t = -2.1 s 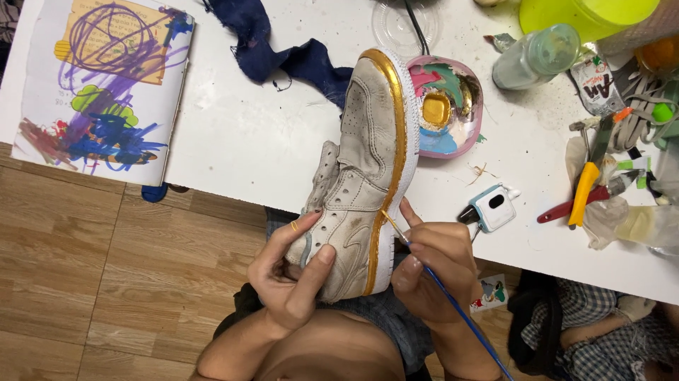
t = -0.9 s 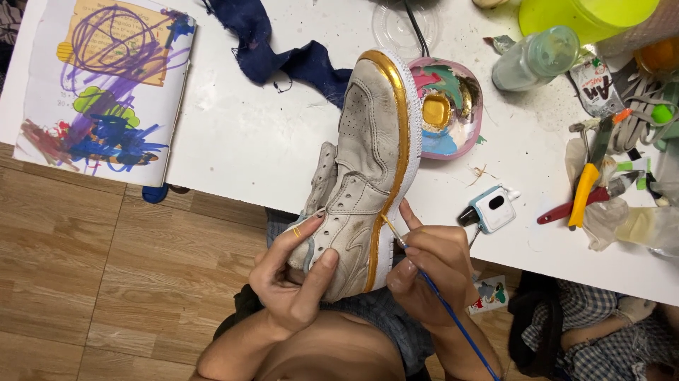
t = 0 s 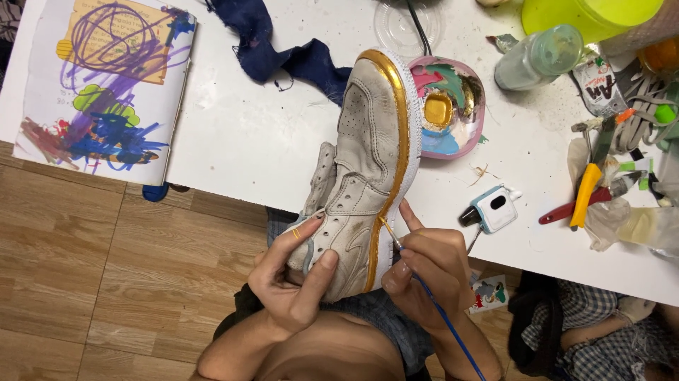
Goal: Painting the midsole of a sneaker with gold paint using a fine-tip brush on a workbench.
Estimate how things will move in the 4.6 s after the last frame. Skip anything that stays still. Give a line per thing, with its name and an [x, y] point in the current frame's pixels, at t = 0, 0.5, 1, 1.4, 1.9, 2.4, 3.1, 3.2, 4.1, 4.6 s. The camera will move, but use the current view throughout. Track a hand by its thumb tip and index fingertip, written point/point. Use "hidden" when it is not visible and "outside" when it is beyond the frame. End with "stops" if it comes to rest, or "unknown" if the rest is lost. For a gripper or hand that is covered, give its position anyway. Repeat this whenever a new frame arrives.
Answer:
blue fine-tip paintbrush: [436, 304] [435, 306] [436, 312] [435, 312] [433, 316] [436, 316] [442, 314] [443, 312] [478, 294] [466, 307]
right hand: [400, 259]/[407, 253] [400, 264]/[403, 252] [397, 268]/[398, 257] [396, 265]/[394, 256] [395, 267]/[395, 263] [394, 267]/[393, 259] [400, 271]/[396, 265] [399, 268]/[396, 263] [406, 258]/[404, 257] [401, 253]/[405, 246]

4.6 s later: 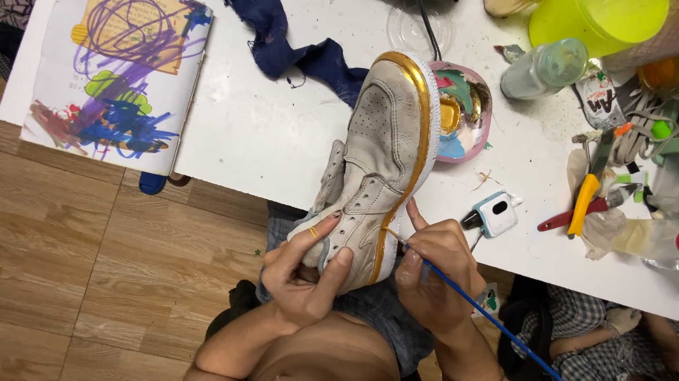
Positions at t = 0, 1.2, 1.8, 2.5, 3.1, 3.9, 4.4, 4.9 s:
white sneaker with gold stripe: [377, 176] [376, 171] [376, 172] [378, 171] [379, 167] [381, 167] [378, 163] [376, 161]
blue fine-tip paintbrush: [473, 304] [480, 294] [476, 307] [492, 305] [486, 303] [488, 314] [480, 325] [479, 317]
right hand: [410, 250]/[415, 243] [410, 261]/[408, 263] [406, 265]/[405, 262] [426, 263]/[415, 262] [413, 265]/[411, 260] [419, 267]/[414, 263] [410, 278]/[406, 276] [412, 272]/[412, 265]

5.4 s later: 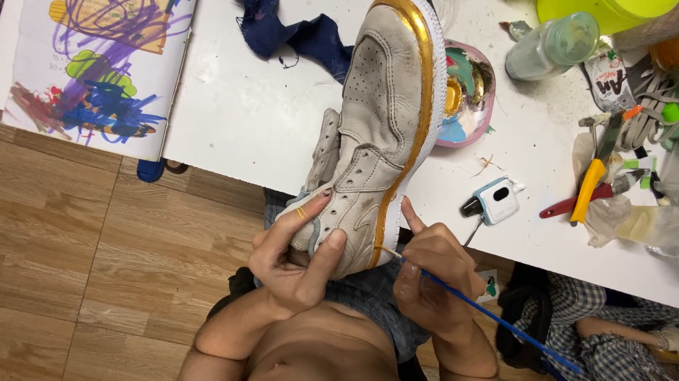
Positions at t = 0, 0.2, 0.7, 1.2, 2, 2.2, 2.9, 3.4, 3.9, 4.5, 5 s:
white sneaker with gold stripe: [375, 144] [375, 146] [376, 146] [376, 145] [337, 206] [346, 210] [404, 226] [439, 271] [467, 189] [457, 181] [257, 96]
blue fine-tip paintbrush: [480, 308] [477, 311] [478, 315] [482, 314] [531, 299] [526, 310] [458, 287] [454, 322] [471, 301] [496, 321] outside
left hand: [337, 234]/[320, 199] [337, 234]/[322, 198] [340, 234]/[321, 200] [337, 235]/[321, 199] [285, 240]/[285, 198] [293, 260]/[294, 217] [330, 312]/[336, 274] [345, 364]/[380, 338] [381, 251]/[366, 288] [388, 219]/[383, 239] [329, 174]/[313, 137]
right hand: [410, 262]/[407, 256] [410, 264]/[408, 257] [409, 266]/[403, 264] [408, 276]/[403, 278] [501, 271]/[501, 261] [505, 269]/[508, 248] [435, 278]/[435, 220] [437, 244]/[466, 208] [469, 274]/[486, 212] [503, 278]/[514, 197] [556, 365]/[623, 340]

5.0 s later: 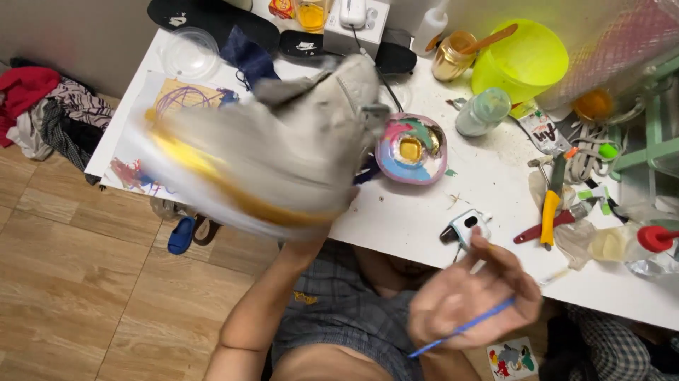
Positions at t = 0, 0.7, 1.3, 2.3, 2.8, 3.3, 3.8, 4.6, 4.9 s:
white sneaker with gold stripe: [271, 153] [339, 166] [348, 184] [310, 179] [303, 180] [293, 189] [292, 182] [354, 190] [361, 197]
blue fine-tip paintbrush: [488, 315] [523, 265] [507, 256] [528, 279] [522, 276] [527, 202] [449, 140] [435, 270] [412, 275]
left hand: [323, 207]/[311, 181] [307, 196]/[323, 171] [314, 231]/[335, 191] [333, 220]/[325, 193] [340, 220]/[328, 185] [303, 234]/[302, 209] [293, 220]/[296, 183] [333, 236]/[344, 196] [344, 241]/[347, 216]
right hand: [470, 292]/[519, 275] [513, 229]/[539, 211] [504, 231]/[514, 210] [528, 253]/[543, 240] [520, 253]/[534, 239] [516, 190]/[500, 177] [418, 142]/[421, 150] [411, 263]/[398, 253] [384, 263]/[382, 252]

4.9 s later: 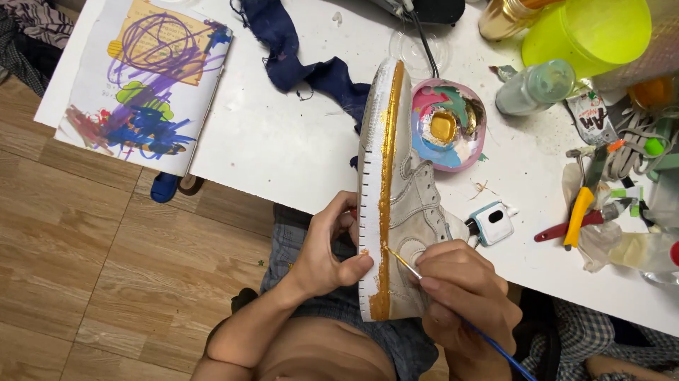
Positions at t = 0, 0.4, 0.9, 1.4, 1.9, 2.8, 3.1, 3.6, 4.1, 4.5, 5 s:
white sneaker with gold stripe: [395, 197] [397, 197] [399, 199] [400, 200] [401, 200] [400, 200] [400, 200] [378, 205] [379, 197] [393, 192] [388, 191]
blue fine-tip paintbrush: [471, 326] [470, 332] [472, 329] [474, 336] [475, 335] [467, 341] [477, 337] [551, 143] [539, 132] [503, 313] [466, 320]
left hand: [374, 255]/[373, 215] [377, 257]/[375, 214] [378, 259]/[377, 214] [380, 261]/[379, 214] [380, 261]/[380, 214] [379, 261]/[380, 215] [377, 260]/[380, 214] [348, 249]/[367, 202] [350, 239]/[371, 190] [367, 244]/[373, 208] [367, 249]/[375, 202]
right hand: [435, 305]/[427, 285] [432, 301]/[423, 284] [437, 306]/[430, 284] [435, 304]/[423, 287] [434, 304]/[423, 285] [433, 304]/[418, 288] [446, 308]/[423, 300] [506, 124]/[502, 137] [495, 114]/[487, 131] [467, 283]/[441, 272] [426, 287]/[411, 275]

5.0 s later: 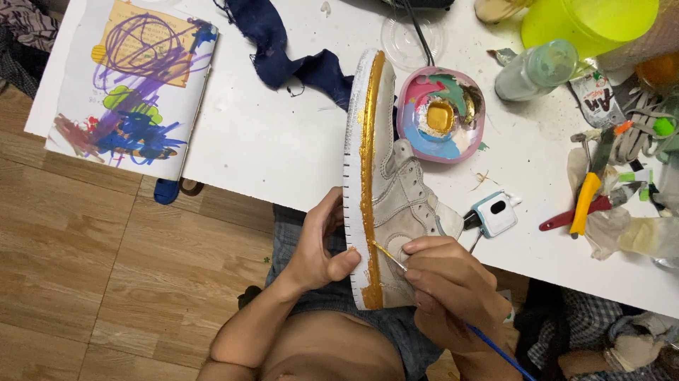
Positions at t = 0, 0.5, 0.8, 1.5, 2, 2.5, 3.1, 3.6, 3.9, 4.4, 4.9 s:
blue fine-tip paintbrush: [465, 322] [468, 326] [467, 324] [464, 331] [464, 325] [475, 323] [460, 329] [460, 327] [461, 326] [456, 328] [454, 330]
left hand: [361, 250]/[370, 200] [361, 252]/[371, 201] [362, 251]/[371, 201] [364, 251]/[372, 202] [365, 254]/[366, 209] [365, 251]/[366, 208] [367, 255]/[364, 204] [369, 256]/[359, 205] [371, 255]/[357, 206] stops
right hand: [422, 289]/[407, 276] [427, 292]/[411, 283] [427, 291]/[410, 280] [424, 298]/[409, 289] [425, 289]/[413, 283] [433, 296]/[418, 284] [423, 301]/[409, 288] [423, 299]/[415, 281] [417, 304]/[414, 283] [414, 298]/[411, 279] [413, 297]/[408, 281]

